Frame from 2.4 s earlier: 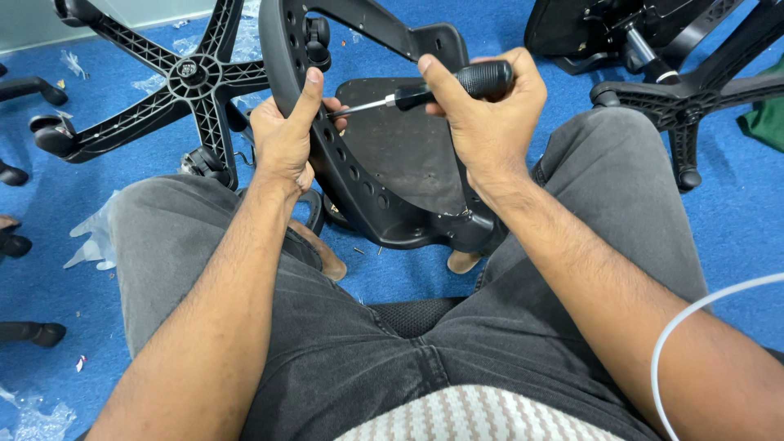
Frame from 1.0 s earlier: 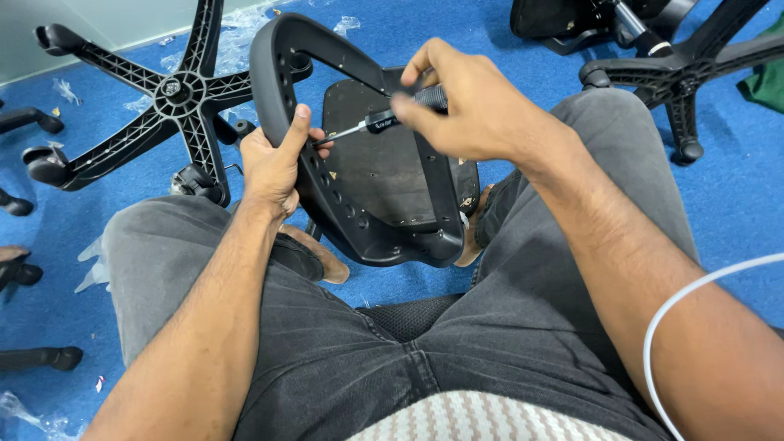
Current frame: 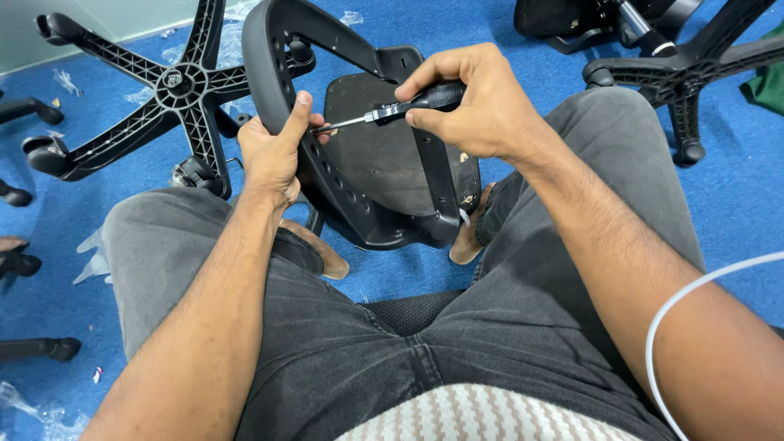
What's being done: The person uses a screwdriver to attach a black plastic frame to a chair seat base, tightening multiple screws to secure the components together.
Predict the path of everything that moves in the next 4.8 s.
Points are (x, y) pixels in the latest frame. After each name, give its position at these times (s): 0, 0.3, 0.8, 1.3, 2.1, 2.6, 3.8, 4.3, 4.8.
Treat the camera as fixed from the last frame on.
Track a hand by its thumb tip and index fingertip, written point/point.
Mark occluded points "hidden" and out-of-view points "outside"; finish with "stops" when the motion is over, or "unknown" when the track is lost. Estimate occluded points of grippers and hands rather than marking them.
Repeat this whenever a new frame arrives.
black-handled screwdriver: (392, 111) (389, 128) (389, 123) (386, 117) (441, 115) (427, 132) (369, 129) (378, 117) (374, 124)
black plastic armrest frame: (350, 129) (345, 128) (343, 125) (344, 125) (357, 145) (351, 146) (344, 163) (361, 155) (358, 162)
left hand: (304, 97)/(308, 114) (301, 94)/(306, 109) (298, 92)/(302, 108) (299, 92)/(302, 109) (366, 144)/(350, 136) (357, 139)/(344, 141) (308, 148)/(280, 133) (323, 135)/(313, 130) (327, 157)/(319, 141)
right hand: (407, 117)/(402, 98) (420, 105)/(427, 116) (423, 90)/(421, 98) (407, 126)/(411, 79) (441, 105)/(458, 87) (420, 126)/(435, 105) (386, 107)/(407, 107) (395, 97)/(415, 96) (388, 104)/(409, 101)

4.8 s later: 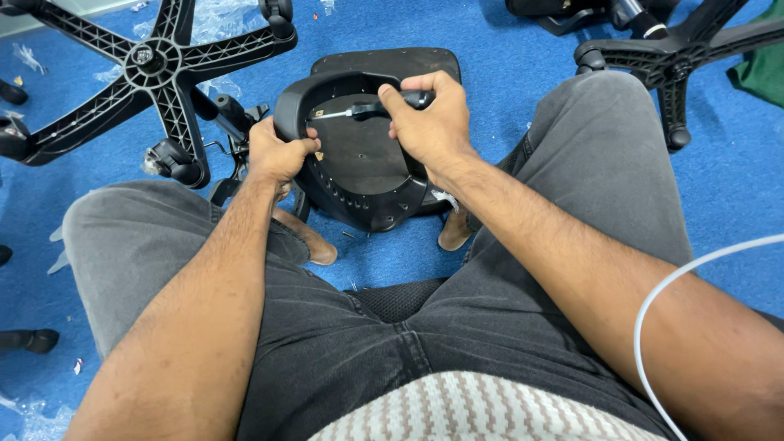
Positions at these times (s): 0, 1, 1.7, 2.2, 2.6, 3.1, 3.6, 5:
black-handled screwdriver: (366, 110) (365, 139) (368, 138) (364, 144) (364, 146) (362, 145) (374, 141) (388, 144)
black plastic armrest frame: (350, 149) (350, 163) (352, 164) (352, 163) (347, 162) (351, 161) (353, 162) (368, 186)
left hand: (317, 144)/(310, 127) (319, 157)/(293, 136) (321, 162)/(301, 140) (320, 159)/(302, 137) (316, 157)/(304, 145) (314, 160)/(308, 147) (326, 153)/(309, 134) (334, 173)/(330, 172)
right hand: (381, 89)/(403, 86) (373, 147)/(377, 120) (391, 114)/(406, 147) (382, 145)/(396, 139) (388, 127)/(381, 152) (376, 144)/(374, 149) (386, 155)/(391, 150) (400, 128)/(405, 145)

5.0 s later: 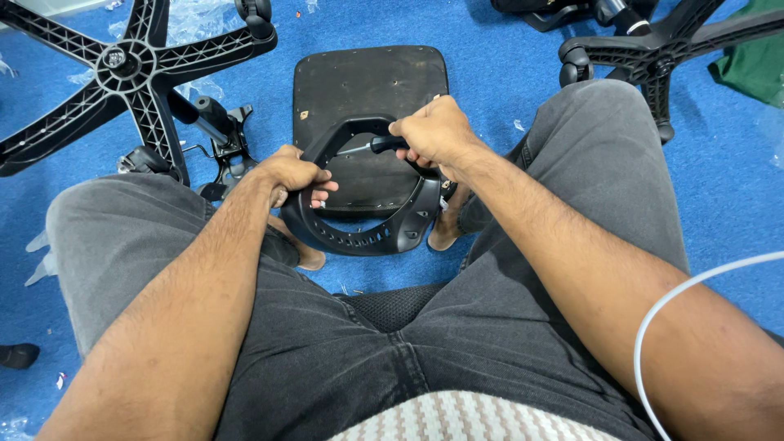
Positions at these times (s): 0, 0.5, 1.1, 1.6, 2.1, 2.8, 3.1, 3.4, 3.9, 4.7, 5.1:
black-handled screwdriver: (382, 143) (380, 153) stops
left hand: (327, 173)/(322, 172) (327, 173)/(323, 175) (329, 179)/(327, 174) (327, 183)/(318, 170) (325, 187)/(323, 177) (324, 187)/(326, 183) (324, 189)/(329, 194) (325, 189)/(326, 183) (325, 190)/(322, 168) (324, 187)/(327, 184) (325, 186)/(328, 188)
right hand: (394, 127)/(400, 144) (394, 126)/(398, 158) (387, 147)/(400, 165) (392, 157)/(387, 145) (396, 150)/(397, 155) (396, 161)/(399, 151) (391, 169)/(380, 143) (400, 136)/(399, 149) (394, 151)/(398, 157) (406, 133)/(410, 155) (393, 150)/(392, 148)

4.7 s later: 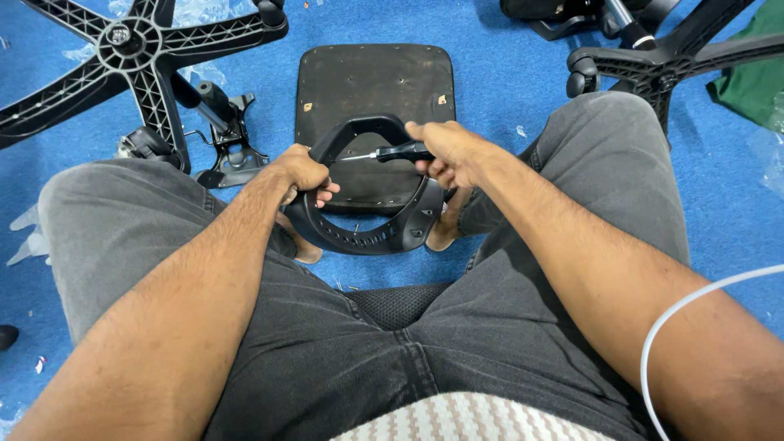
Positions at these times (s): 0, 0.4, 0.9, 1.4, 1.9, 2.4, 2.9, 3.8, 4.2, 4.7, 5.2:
black-handled screwdriver: (391, 153) (389, 151) (386, 157) (384, 153) (386, 157) (385, 158) (386, 159) (424, 133) (433, 125) (442, 127) (407, 117)
black plastic armrest frame: (366, 185) (367, 185) (369, 182) (369, 184) (368, 186) (368, 187) (369, 187) (374, 187) (390, 181) (398, 179) (370, 181)
left hand: (326, 178)/(329, 176) (328, 178)/(330, 180) (327, 176)/(326, 172) (329, 178)/(329, 180) (329, 180)/(329, 176) (330, 179)/(332, 182) (331, 179)/(328, 177) (352, 165)/(331, 183) (381, 159)/(344, 150) (396, 147)/(378, 133) (337, 151)/(336, 157)
right hand: (414, 129)/(416, 151) (400, 145)/(399, 144) (410, 135)/(404, 144) (402, 142)/(419, 136) (405, 168)/(408, 129) (403, 149)/(417, 128) (408, 131)/(412, 137) (438, 135)/(449, 99) (438, 124)/(455, 98) (445, 126)/(455, 111) (435, 80)/(436, 111)

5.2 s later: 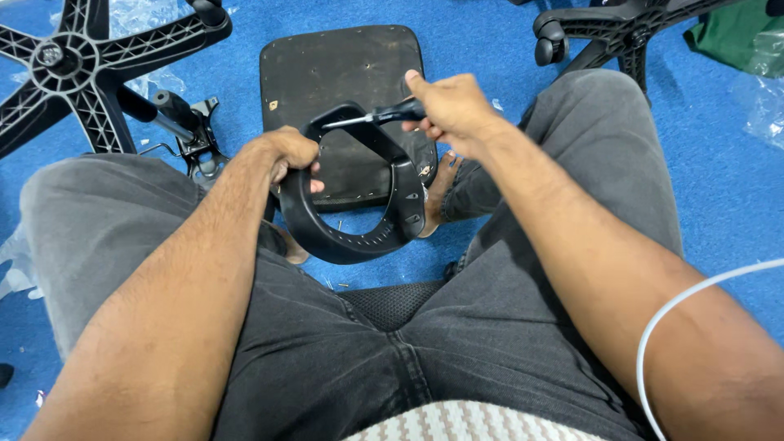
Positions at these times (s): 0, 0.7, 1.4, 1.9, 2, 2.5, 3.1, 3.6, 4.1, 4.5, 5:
black-handled screwdriver: (381, 116) (368, 123) (367, 128) (364, 131) (365, 130) (377, 132) stops
black plastic armrest frame: (352, 184) (340, 187) (337, 189) (338, 189) (338, 189) (337, 196) (339, 193) (340, 197) stops
left hand: (314, 156)/(314, 162) (310, 155)/(305, 169) (307, 158)/(302, 171) (307, 160)/(304, 172) (308, 160)/(303, 170) (310, 166)/(299, 166) (312, 165)/(303, 161) (309, 172)/(302, 167) (313, 171)/(303, 173) stops
right hand: (406, 74)/(410, 107) (381, 104)/(390, 121) (382, 114)/(390, 132) (379, 120)/(385, 135) (379, 115)/(389, 135) (392, 120)/(404, 137) (396, 118)/(401, 123) (400, 110)/(417, 121) (386, 120)/(413, 110) (382, 133)/(393, 86) (399, 145)/(401, 97)

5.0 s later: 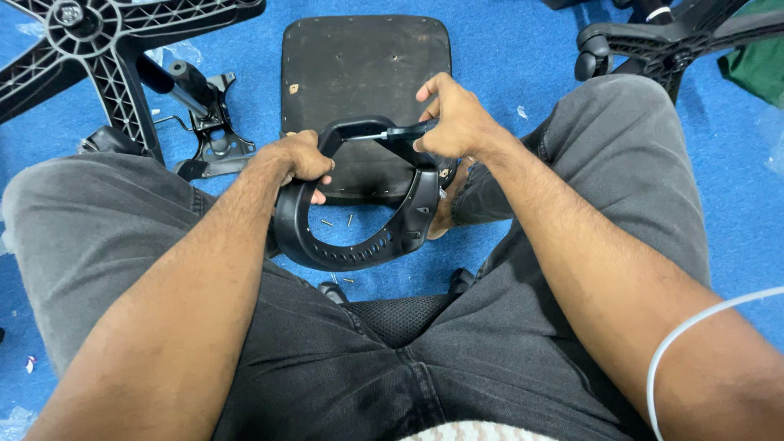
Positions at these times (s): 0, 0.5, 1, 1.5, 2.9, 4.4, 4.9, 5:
black-handled screwdriver: (397, 134) (448, 116) (456, 84) (432, 104) (372, 147) (366, 140) (384, 133) (390, 130)
black plastic armrest frame: (356, 194) (349, 187) (363, 140) (372, 126) (376, 124) (399, 106) stops
black plastic armrest frame: hidden hidden hidden (244, 172) (244, 172) (219, 203) (247, 199) (263, 195)
left hand: (335, 166)/(323, 159) (329, 150)/(323, 148) (331, 134)/(317, 132) (327, 158)/(313, 165) (332, 144)/(326, 156) (282, 228)/(237, 216) (320, 225)/(291, 221) (327, 215)/(297, 208)
right hand: (419, 145)/(426, 97) (458, 125)/(467, 92) (467, 82)/(478, 81) (443, 99)/(449, 107) (372, 151)/(371, 160) (368, 139)/(362, 157) (385, 133)/(378, 151) (391, 130)/(384, 148)

